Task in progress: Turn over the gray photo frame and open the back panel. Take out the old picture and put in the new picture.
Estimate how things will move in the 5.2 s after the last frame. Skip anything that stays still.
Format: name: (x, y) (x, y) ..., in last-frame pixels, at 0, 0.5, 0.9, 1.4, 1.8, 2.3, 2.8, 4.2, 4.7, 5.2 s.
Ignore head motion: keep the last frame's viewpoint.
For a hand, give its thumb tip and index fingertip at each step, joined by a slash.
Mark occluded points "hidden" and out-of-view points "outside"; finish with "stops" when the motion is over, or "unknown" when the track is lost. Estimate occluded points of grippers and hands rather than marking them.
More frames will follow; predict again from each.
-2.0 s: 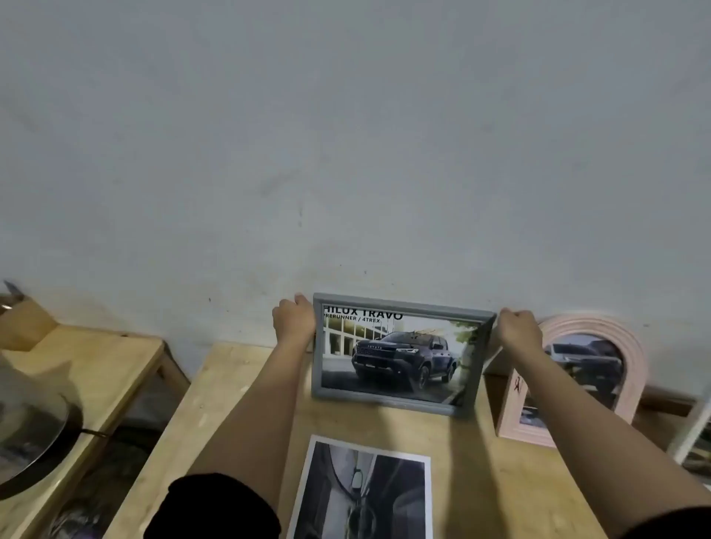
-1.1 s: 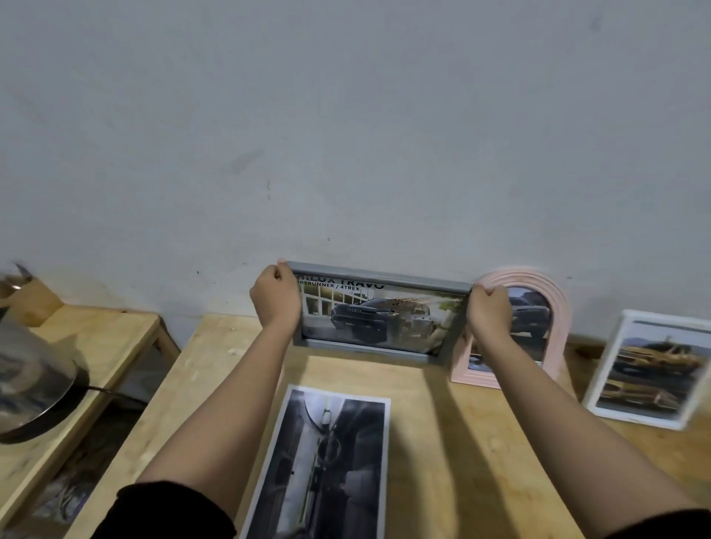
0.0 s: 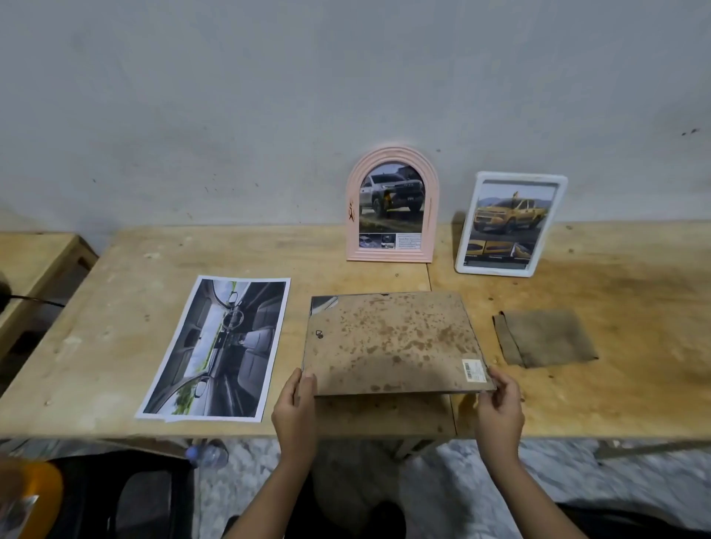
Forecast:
stained brown back panel: (394, 343) (380, 344) (362, 342) (363, 337) (366, 335) (367, 333) (363, 322) (698, 370) (669, 379) (663, 381)
left hand: (309, 374)/(303, 366) (347, 408)/(301, 368) (336, 399)/(298, 366) (346, 399)/(300, 367) (341, 398)/(302, 367) (343, 397)/(303, 366) (349, 390)/(308, 365) stops
right hand: (485, 387)/(490, 366) (362, 327)/(352, 323) (317, 314)/(323, 312) (310, 310)/(313, 311) (317, 303)/(315, 313) (316, 300)/(321, 309) (315, 285)/(319, 298) (662, 422)/(640, 417) (593, 384)/(592, 384) (461, 367)/(460, 366)

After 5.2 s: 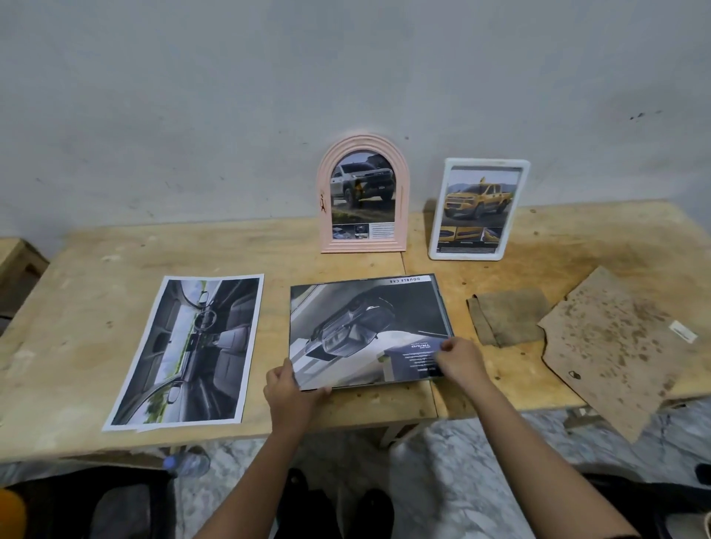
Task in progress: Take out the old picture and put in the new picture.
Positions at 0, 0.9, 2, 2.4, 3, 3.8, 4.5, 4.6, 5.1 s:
Hilux truck picture with side mirror on reverse: (369, 332) (410, 323) (130, 329) (72, 361) (85, 358) (68, 354) stops
white-bordered car interior picture: (193, 349) (193, 349) (193, 349) (193, 349) (193, 349) (182, 349) (208, 250) (228, 223) (360, 299)
left hand: (331, 384)/(292, 359) (329, 383)/(289, 353) (9, 331)/(18, 329) outside (35, 367)/outside (149, 342)/(140, 331) (156, 220)/(176, 212) (182, 193)/(202, 174) (366, 330)/(395, 295)
right hand: (439, 352)/(438, 352) (496, 324)/(491, 324) (155, 259)/(162, 252) (101, 345)/(115, 323) (101, 365)/(110, 334) (222, 351)/(237, 347) (276, 267)/(274, 264) (286, 242)/(293, 234) (428, 267)/(411, 278)

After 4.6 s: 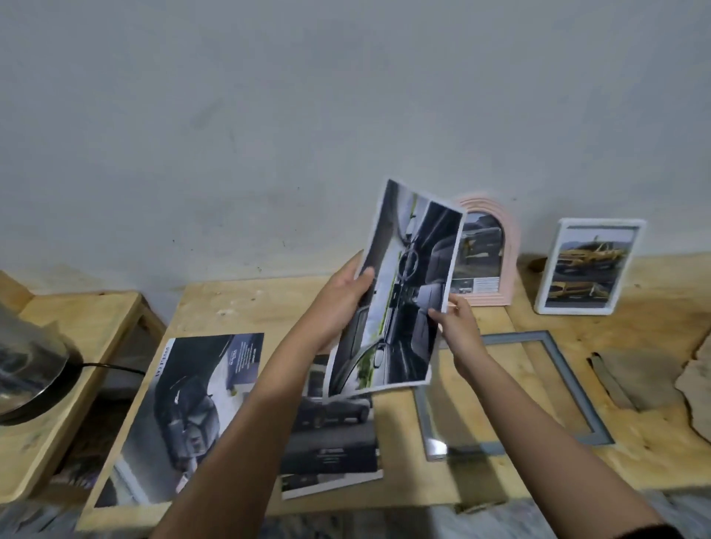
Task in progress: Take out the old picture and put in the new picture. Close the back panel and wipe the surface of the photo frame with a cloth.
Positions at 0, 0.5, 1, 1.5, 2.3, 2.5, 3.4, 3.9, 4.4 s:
stained brown back panel: (697, 389) (697, 389) (697, 389) (697, 389) (697, 389) (697, 389) outside (532, 374) (479, 397)
white-bordered car interior picture: (398, 291) (513, 363) (507, 399) (496, 394) (511, 393) stops
left hand: (375, 269)/(388, 250) (526, 396)/(551, 360) (507, 438)/(487, 401) (492, 429)/(473, 391) (530, 390)/(510, 384) (642, 394)/(626, 390) outside (504, 366)/(512, 368) (429, 397)/(409, 383)
right hand: (431, 305)/(433, 296) (583, 331)/(560, 342) (568, 413)/(576, 379) (547, 404)/(558, 375) (680, 385)/(664, 374) outside outside (673, 408)/(673, 397) (598, 430)/(608, 423)

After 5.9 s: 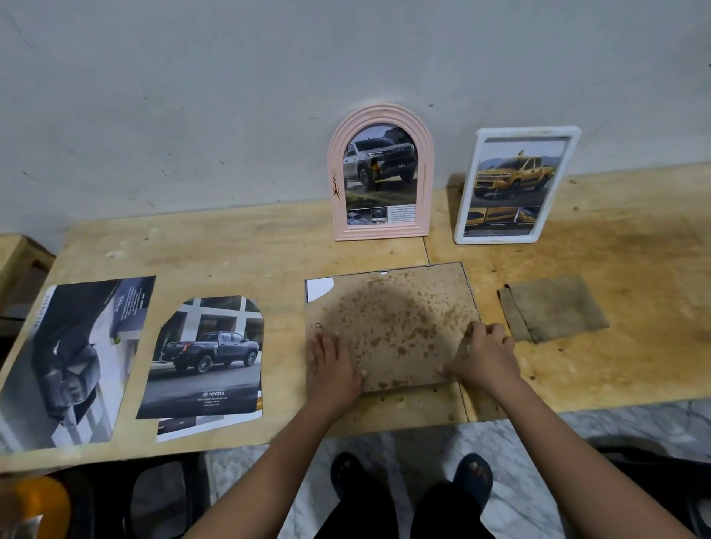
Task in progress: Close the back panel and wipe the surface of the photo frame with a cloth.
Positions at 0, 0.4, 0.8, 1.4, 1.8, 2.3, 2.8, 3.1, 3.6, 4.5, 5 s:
left hand: (364, 365)/(333, 329) (366, 364)/(335, 325) (375, 377)/(337, 325) (377, 384)/(336, 333) (345, 378)/(332, 335) (342, 374)/(333, 330) (437, 361)/(401, 320) (462, 359)/(405, 317) (459, 359)/(406, 316) (364, 329)/(359, 302) (312, 331)/(306, 327)
right hand: (437, 366)/(472, 323) (434, 364)/(468, 323) (424, 370)/(466, 329) (433, 374)/(471, 341) (428, 368)/(463, 333) (432, 363)/(465, 328) (469, 363)/(489, 351) (478, 364)/(495, 352) (466, 353)/(480, 332) (453, 317)/(448, 295) (453, 327)/(469, 324)

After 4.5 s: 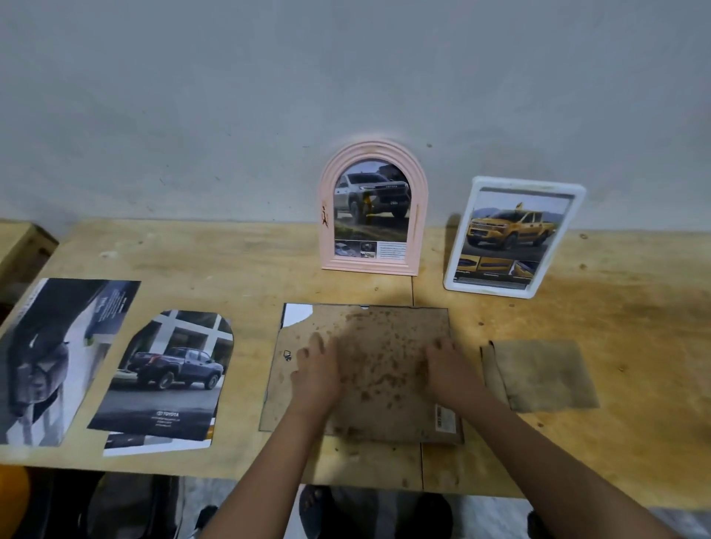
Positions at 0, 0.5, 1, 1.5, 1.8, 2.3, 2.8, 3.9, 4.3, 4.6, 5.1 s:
gray photo frame: (363, 370) (365, 376) (397, 307) (376, 372) (380, 382) (381, 380) (383, 380) (362, 410) stops
stained brown back panel: (363, 370) (364, 376) (392, 318) hidden hidden hidden hidden hidden hidden hidden hidden
white-bordered car interior picture: hidden hidden hidden (378, 370) (381, 380) (381, 379) (383, 380) (362, 410) stops
brown cloth: (540, 374) (540, 374) (540, 374) (540, 374) (540, 374) (535, 372) (534, 370) (345, 325) (344, 328) (337, 311) (379, 329)
left hand: (331, 370)/(332, 339) (277, 364)/(275, 357) (262, 304)/(273, 284) (261, 371)/(282, 361) (272, 391)/(294, 377) (283, 400)/(294, 376) (282, 406)/(281, 379) (319, 320)/(317, 309) (322, 316)/(296, 309) (330, 301)/(321, 287) (332, 331)/(336, 316)
right hand: (427, 371)/(426, 345) (427, 380)/(447, 379) (523, 342)/(510, 341) (486, 417)/(481, 398) (483, 414)/(474, 403) (558, 393)/(598, 400) (553, 370)/(572, 382) (331, 345)/(367, 277) (349, 321)/(353, 311) (381, 302)/(403, 294) (399, 305)/(354, 313)

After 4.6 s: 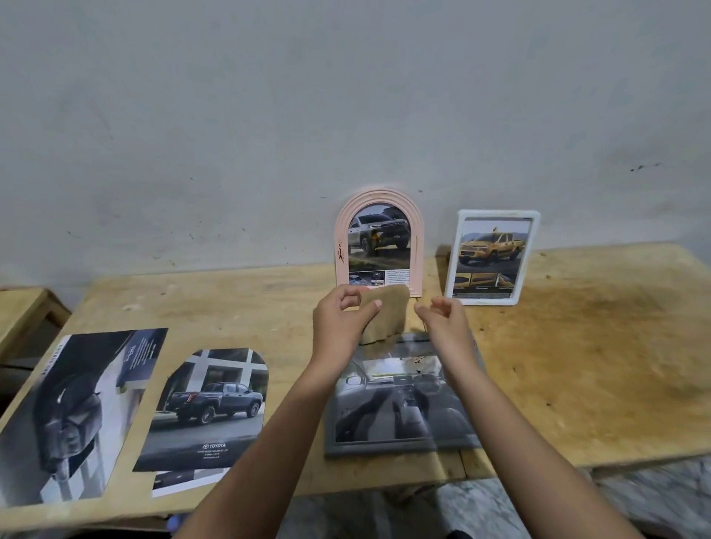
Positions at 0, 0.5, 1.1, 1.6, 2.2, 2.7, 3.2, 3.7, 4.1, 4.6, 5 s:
brown cloth: (381, 312) (412, 328) (334, 373) (326, 380) (328, 329) (358, 322) (445, 318) (475, 326) (475, 370) (480, 426) (420, 434)
left hand: (379, 301)/(370, 290) (385, 323)/(384, 313) (334, 443)/(332, 449) (325, 453)/(330, 461) (328, 401)/(322, 406) (327, 399)/(323, 417) (327, 403)/(319, 417) (329, 397)/(319, 415) (330, 397)/(324, 421) stops
right hand: (413, 302)/(427, 297) (423, 309)/(386, 320) (342, 397)/(321, 392) (346, 389)/(328, 386) (324, 341)/(322, 332) (359, 335)/(357, 334) (441, 329)/(437, 328) (473, 343)/(468, 342) (486, 384)/(478, 368) (496, 431)/(497, 420) (435, 450)/(432, 429)

